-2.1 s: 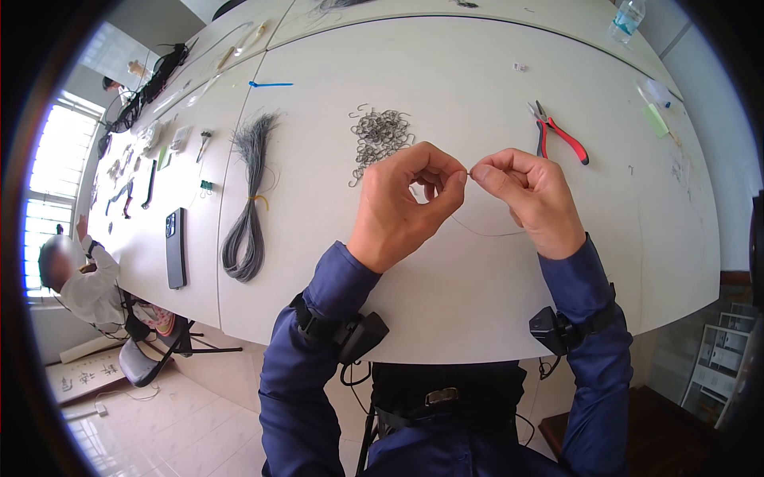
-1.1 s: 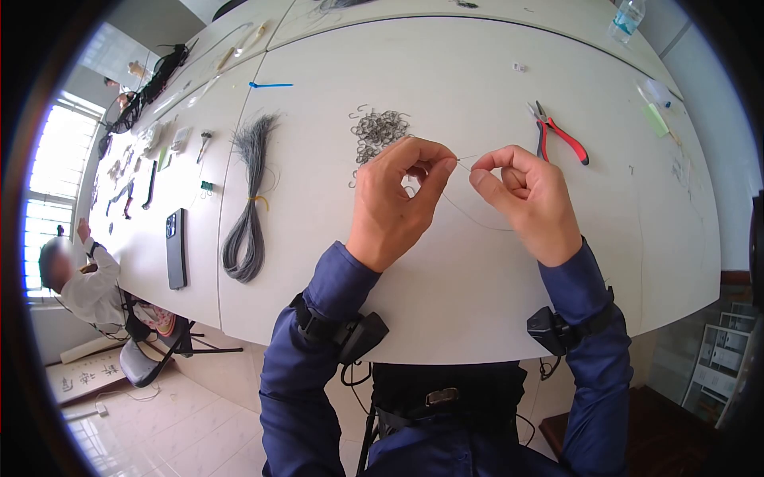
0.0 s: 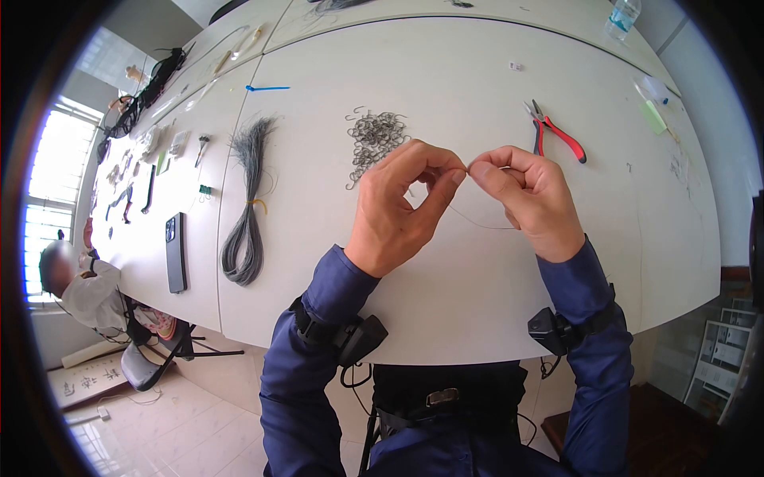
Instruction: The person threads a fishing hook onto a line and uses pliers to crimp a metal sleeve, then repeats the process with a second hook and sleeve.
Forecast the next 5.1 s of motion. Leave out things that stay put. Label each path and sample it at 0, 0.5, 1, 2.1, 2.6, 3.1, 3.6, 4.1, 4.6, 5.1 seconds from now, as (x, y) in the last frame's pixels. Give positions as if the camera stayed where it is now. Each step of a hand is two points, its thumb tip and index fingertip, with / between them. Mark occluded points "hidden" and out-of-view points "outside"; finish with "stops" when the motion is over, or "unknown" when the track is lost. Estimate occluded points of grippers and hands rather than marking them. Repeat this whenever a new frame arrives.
thin gray fishing line: (480, 224) (476, 222) (481, 227) (488, 235) (458, 211) (487, 232) (484, 232) (481, 222) (482, 230) (483, 233)
small metal fishing hook: (464, 171) (459, 163) (470, 179) (479, 194) (453, 158) (481, 189) (480, 193) hidden hidden hidden
left hand: (453, 174)/(453, 169) (449, 167)/(444, 163) (453, 184)/(453, 177) (469, 194)/(466, 191) (440, 165)/(440, 164) (462, 194)/(465, 188) (461, 194)/(460, 192) (448, 173)/(446, 168) (456, 178)/(459, 166) (451, 175)/(450, 167)
right hand: (477, 167)/(473, 175) (476, 172)/(481, 170) (483, 165)/(480, 167) (484, 164)/(485, 167) (466, 192)/(470, 187) (479, 171)/(478, 172) (478, 177)/(481, 175) (468, 184)/(464, 186) (476, 167)/(470, 174) (473, 166)/(470, 175)

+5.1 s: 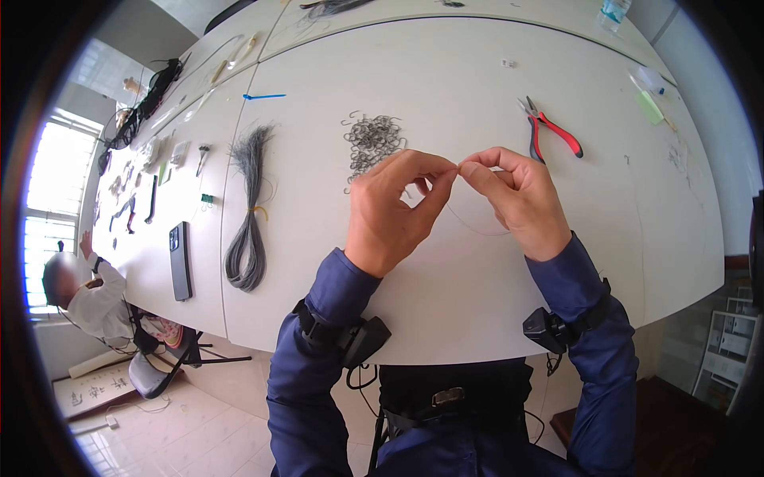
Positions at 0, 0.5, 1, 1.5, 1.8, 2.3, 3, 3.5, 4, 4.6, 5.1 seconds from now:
thin gray fishing line: (480, 231) (468, 223) (458, 217) (483, 239) (468, 225) (479, 232) (476, 229) (480, 233) (474, 232) (480, 235) (475, 229)
small metal fishing hook: hidden (444, 155) (436, 153) (471, 188) (449, 162) hidden hidden hidden hidden hidden hidden
left hand: (446, 175)/(445, 168) (438, 158)/(434, 162) (429, 157)/(425, 159) (456, 190)/(456, 185) (440, 169)/(435, 166) (452, 181)/(450, 179) (448, 176)/(444, 176) (456, 186)/(450, 184) (449, 182)/(445, 178) (456, 185)/(449, 181) (448, 175)/(443, 170)
right hand: (467, 166)/(465, 175) (457, 181)/(464, 178) (459, 186)/(465, 183) (475, 161)/(478, 166) (461, 186)/(468, 183) (470, 172)/(474, 174) (469, 176)/(473, 178) (469, 169)/(474, 173) (467, 178)/(472, 176) (466, 172)/(462, 180) (456, 190)/(462, 191)

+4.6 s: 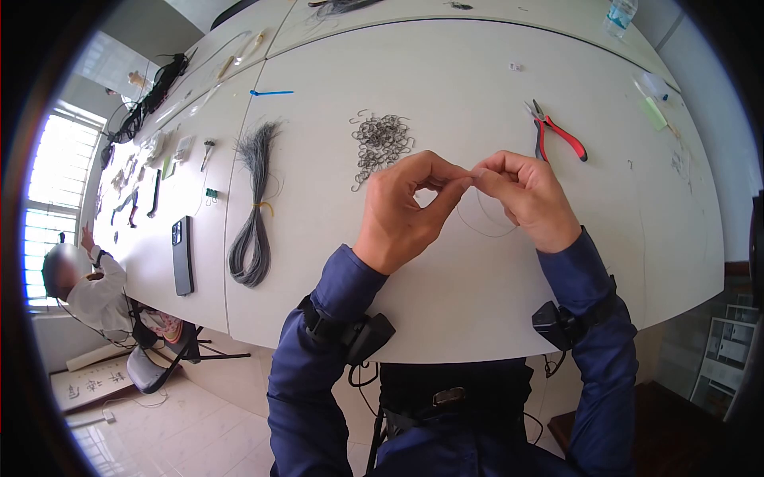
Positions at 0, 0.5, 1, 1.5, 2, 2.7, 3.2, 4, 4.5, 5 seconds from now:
red and black pliers: (547, 125) (547, 125) (547, 125) (547, 125) (547, 125) (547, 125) (542, 123) (554, 116) (478, 179) (472, 182)
thin gray fishing line: (487, 235) (481, 229) (483, 229) (483, 228) (461, 236) (489, 231) (493, 178) (497, 189) (466, 181) (463, 181)
small metal fishing hook: hidden hidden hidden hidden (449, 161) (433, 158) hidden hidden (437, 157) (435, 154)
left hand: (464, 185)/(457, 181) (456, 175)/(452, 170) (458, 177)/(456, 170) (461, 179)/(453, 176) (441, 153)/(443, 172) (423, 148)/(429, 165) (427, 152)/(431, 170) (441, 161)/(438, 179) (433, 154)/(432, 175) (430, 151)/(431, 170)
right hand: (475, 173)/(469, 181) (464, 190)/(469, 191) (477, 175)/(478, 173) (476, 177)/(479, 174) (460, 201)/(452, 200) (484, 173)/(487, 195) (537, 139)/(548, 118) (552, 121)/(565, 124) (480, 190)/(493, 174) (474, 192)/(489, 183)

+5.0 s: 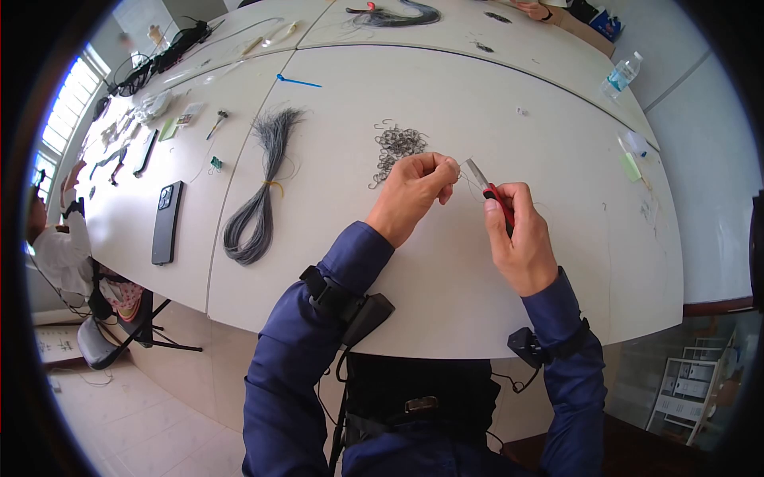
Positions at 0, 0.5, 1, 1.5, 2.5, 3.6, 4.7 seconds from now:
red and black pliers: (492, 193) (490, 193) (540, 174) (669, 220) (515, 170) (504, 174) (515, 168)
thin gray fishing line: (477, 194) (477, 195) (496, 155) (564, 178) (556, 204) stops
small metal fishing hook: (458, 168) (459, 169) (460, 174) (466, 180) (468, 186) (478, 190) (475, 186)
left hand: (455, 165)/(452, 181) (457, 165)/(452, 182) (459, 175)/(454, 185) (465, 182)/(458, 194) (466, 182)/(462, 194) (472, 183)/(474, 195) (468, 182)/(470, 186)
right hand: (489, 203)/(498, 199) (489, 201)/(497, 199) (542, 183)/(544, 186) (673, 212)/(664, 216) (494, 176)/(493, 185) (492, 182)/(492, 188) (495, 179)/(497, 180)

